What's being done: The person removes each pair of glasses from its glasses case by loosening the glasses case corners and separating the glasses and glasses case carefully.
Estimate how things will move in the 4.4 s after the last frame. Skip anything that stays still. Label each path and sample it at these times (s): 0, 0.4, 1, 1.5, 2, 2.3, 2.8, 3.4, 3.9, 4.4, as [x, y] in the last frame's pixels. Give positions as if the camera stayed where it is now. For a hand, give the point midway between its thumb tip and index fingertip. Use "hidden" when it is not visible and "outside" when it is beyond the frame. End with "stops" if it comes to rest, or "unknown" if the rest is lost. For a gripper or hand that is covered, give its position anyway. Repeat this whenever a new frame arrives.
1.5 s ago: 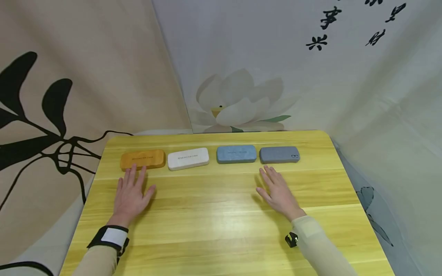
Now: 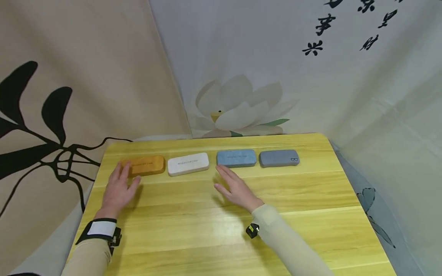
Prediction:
orange glasses case: [142, 166] [142, 166] [142, 166] [142, 166] [142, 166] [142, 166] [142, 166] [142, 166] [140, 169] [141, 174]
left hand: [130, 168] [126, 167] [124, 168] [122, 169] [122, 169] [122, 170] [122, 171] [121, 171] [118, 173] [117, 179]
right hand: [212, 175] [199, 176] [183, 176] [170, 176] [161, 172] [157, 172] [155, 170] [154, 171] [154, 172] [156, 175]

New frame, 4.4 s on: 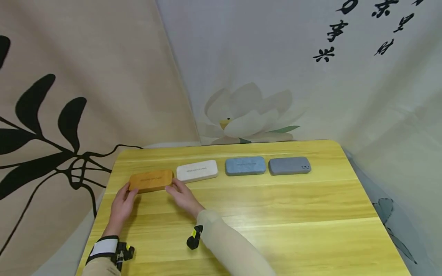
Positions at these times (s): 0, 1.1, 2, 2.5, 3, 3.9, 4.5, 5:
orange glasses case: [151, 181] [156, 187] [182, 187] [198, 186] [213, 187] [228, 193] [231, 195] [231, 196]
left hand: [128, 185] [132, 193] [160, 192] [176, 191] [190, 191] unknown
right hand: [165, 182] [174, 189] [201, 190] [217, 191] [232, 193] [247, 199] stops

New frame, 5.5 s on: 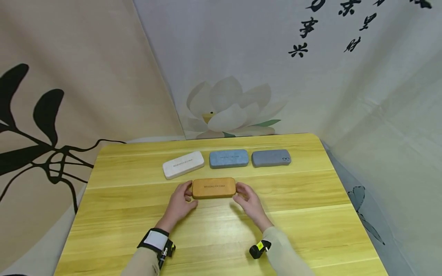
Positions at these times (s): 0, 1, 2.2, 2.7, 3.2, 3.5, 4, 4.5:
right hand: [232, 189] [225, 185] stops

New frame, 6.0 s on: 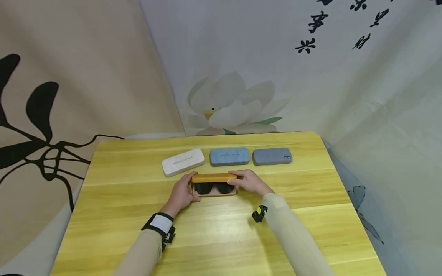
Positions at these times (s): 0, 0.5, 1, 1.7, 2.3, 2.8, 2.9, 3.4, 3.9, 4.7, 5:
right hand: [224, 176] [223, 174] [223, 173] [227, 173] [230, 180] [229, 183] [228, 183] [228, 186] [227, 183] stops

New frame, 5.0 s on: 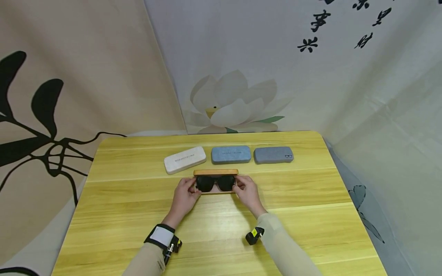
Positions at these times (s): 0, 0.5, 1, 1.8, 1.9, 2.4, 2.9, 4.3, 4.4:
black sunglasses: [215, 182] [216, 183] [215, 183] [215, 191] [215, 192] [215, 199] [213, 206] [216, 219] [216, 221]
left hand: [194, 184] [194, 184] [194, 184] [193, 191] [192, 192] [192, 199] [190, 206] [190, 219] [190, 220]
right hand: [230, 180] [230, 181] [230, 180] [231, 187] [231, 189] [230, 195] [229, 204] [231, 215] [232, 217]

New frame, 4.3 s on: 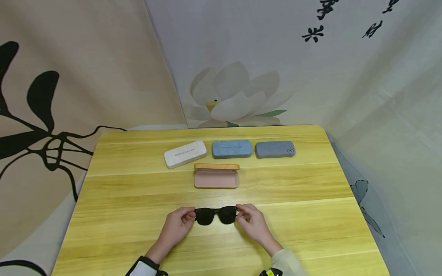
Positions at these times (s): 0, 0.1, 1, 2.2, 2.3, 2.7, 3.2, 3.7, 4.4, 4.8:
black sunglasses: [216, 215] [216, 216] [216, 226] [217, 230] stops
left hand: [191, 214] [191, 215] [191, 223] [190, 223] [189, 221] [185, 207] [187, 190] [188, 178] [189, 170] [190, 168]
right hand: [232, 211] [233, 212] [233, 220] [235, 222] [235, 220] [238, 212] [238, 199] [238, 190] [236, 180] [236, 174]

